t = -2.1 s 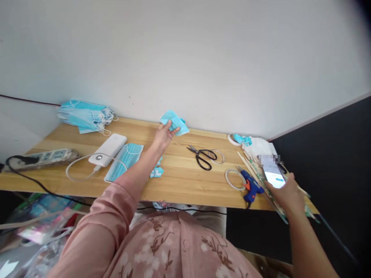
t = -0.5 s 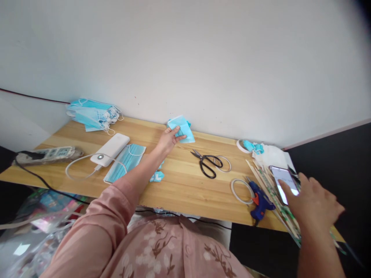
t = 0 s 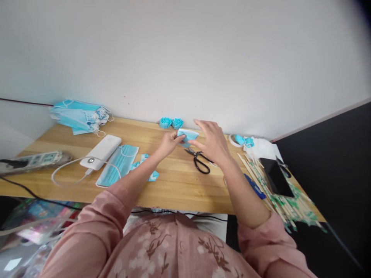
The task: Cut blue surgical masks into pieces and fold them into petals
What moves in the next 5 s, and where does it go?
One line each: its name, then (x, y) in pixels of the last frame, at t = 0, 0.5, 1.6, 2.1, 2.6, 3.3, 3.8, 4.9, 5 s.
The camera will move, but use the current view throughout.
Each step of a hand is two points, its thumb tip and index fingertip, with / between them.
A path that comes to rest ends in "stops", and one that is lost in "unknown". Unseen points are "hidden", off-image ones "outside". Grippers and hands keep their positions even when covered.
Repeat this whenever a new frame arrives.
blue mask piece: (188, 137) (187, 143) (178, 131) (179, 131) (184, 137) (191, 145) (190, 148) (176, 129) (176, 129)
left hand: (187, 136)/(186, 137) (189, 141)/(185, 144) (180, 128)/(178, 129) (179, 128)/(177, 128) (187, 135)/(186, 135) (190, 146)/(189, 147) (191, 147)/(189, 146) (174, 125)/(172, 125) (174, 126)/(173, 125)
right hand: (190, 139)/(193, 123) (184, 132)/(186, 137) (184, 141)/(188, 145) (194, 134)/(192, 137) (189, 136)/(189, 140) (185, 142)/(186, 135) (195, 136)/(193, 139) (187, 139)/(186, 129) (183, 142)/(182, 133)

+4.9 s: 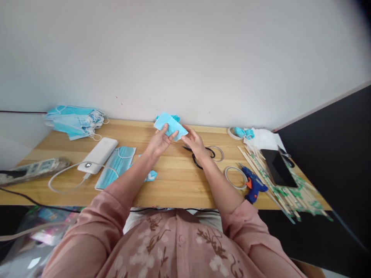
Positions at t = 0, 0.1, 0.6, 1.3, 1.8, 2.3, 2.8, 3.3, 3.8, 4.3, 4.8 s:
blue mask piece: (171, 127) (171, 126) (172, 128) (172, 128) (172, 129) (182, 139) (182, 140) (177, 135) (175, 130) stops
left hand: (168, 123)/(167, 123) (168, 123)/(167, 123) (170, 124)/(169, 124) (171, 125)/(169, 125) (173, 126)/(171, 126) (186, 140)/(185, 137) (185, 139)/(184, 137) (182, 134)/(178, 131) (178, 131)/(176, 127) stops
right hand: (182, 136)/(181, 126) (178, 139)/(178, 130) (178, 140)/(179, 144) (187, 133)/(184, 130) (184, 134)/(186, 140) (190, 132)/(190, 136) (196, 129)/(194, 134) (198, 155)/(194, 151) stops

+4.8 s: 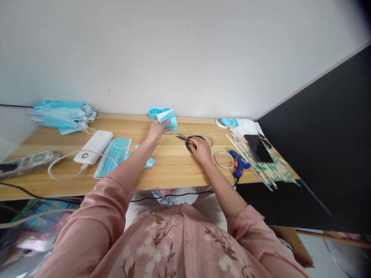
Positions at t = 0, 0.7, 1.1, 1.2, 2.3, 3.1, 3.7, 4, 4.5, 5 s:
blue mask piece: (168, 120) (177, 126) (178, 130) (177, 129) (164, 117) (167, 120) (177, 125) (178, 130) (166, 119) (162, 119)
left hand: (171, 120)/(168, 119) (179, 128)/(178, 128) (177, 131)/(177, 133) (177, 130)/(178, 133) (163, 115)/(162, 113) (167, 117)/(164, 117) (180, 127)/(178, 130) (178, 129)/(176, 134) (170, 117)/(167, 117) (164, 115)/(160, 115)
right hand: (191, 145)/(188, 141) (175, 129)/(174, 113) (173, 124)/(175, 127) (174, 123)/(175, 127) (177, 125)/(178, 116) (174, 132)/(175, 136) (173, 129)/(173, 114) (173, 123)/(174, 128) (190, 132)/(189, 131) (194, 145)/(191, 139)

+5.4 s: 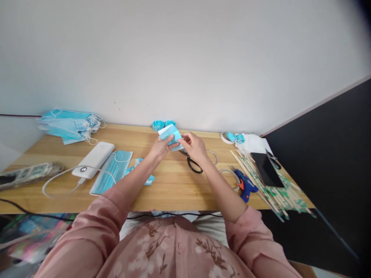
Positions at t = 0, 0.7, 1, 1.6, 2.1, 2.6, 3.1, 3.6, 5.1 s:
blue mask piece: (172, 137) (173, 138) (177, 141) (178, 146) (176, 143) (169, 135) (168, 135) (166, 134) (180, 151)
left hand: (176, 135)/(172, 133) (176, 135)/(173, 133) (181, 141)/(180, 139) (183, 144)/(182, 143) (181, 143)/(179, 141) (173, 134)/(170, 132) (172, 132)/(168, 132) (169, 132)/(165, 131) (183, 151)/(181, 151)
right hand: (180, 140)/(181, 138) (188, 129)/(187, 133) (179, 136)/(183, 142) (178, 140)/(180, 141) (196, 129)/(191, 135) (179, 138)/(181, 145) (179, 140)/(182, 144) stops

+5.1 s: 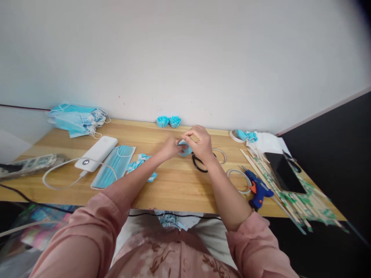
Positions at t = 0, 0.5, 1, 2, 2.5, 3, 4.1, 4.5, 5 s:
blue mask piece: (184, 148) (179, 137) (171, 128) (161, 123) (159, 123) (162, 124) (165, 126) stops
black scissors: (198, 160) (198, 160) (198, 160) (203, 137) (191, 146) stops
left hand: (188, 148)/(185, 148) (184, 137)/(180, 135) (174, 127)/(171, 123) (162, 120)/(160, 119) (161, 120)/(160, 119) (165, 122)/(163, 121) (168, 123)/(166, 122) stops

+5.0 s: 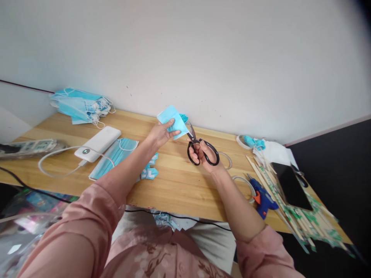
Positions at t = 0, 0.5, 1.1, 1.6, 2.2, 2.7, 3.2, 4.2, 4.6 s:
blue mask piece: (173, 123) (173, 122) (173, 122) (172, 122) (172, 122) (174, 124) (174, 124) (177, 126) (178, 128)
left hand: (175, 120)/(174, 117) (175, 120)/(174, 117) (174, 119)/(174, 116) (173, 119)/(173, 115) (175, 121)/(174, 118) (178, 122)/(177, 120) (178, 121)/(176, 119) (180, 123)/(179, 121) (183, 125)/(182, 124)

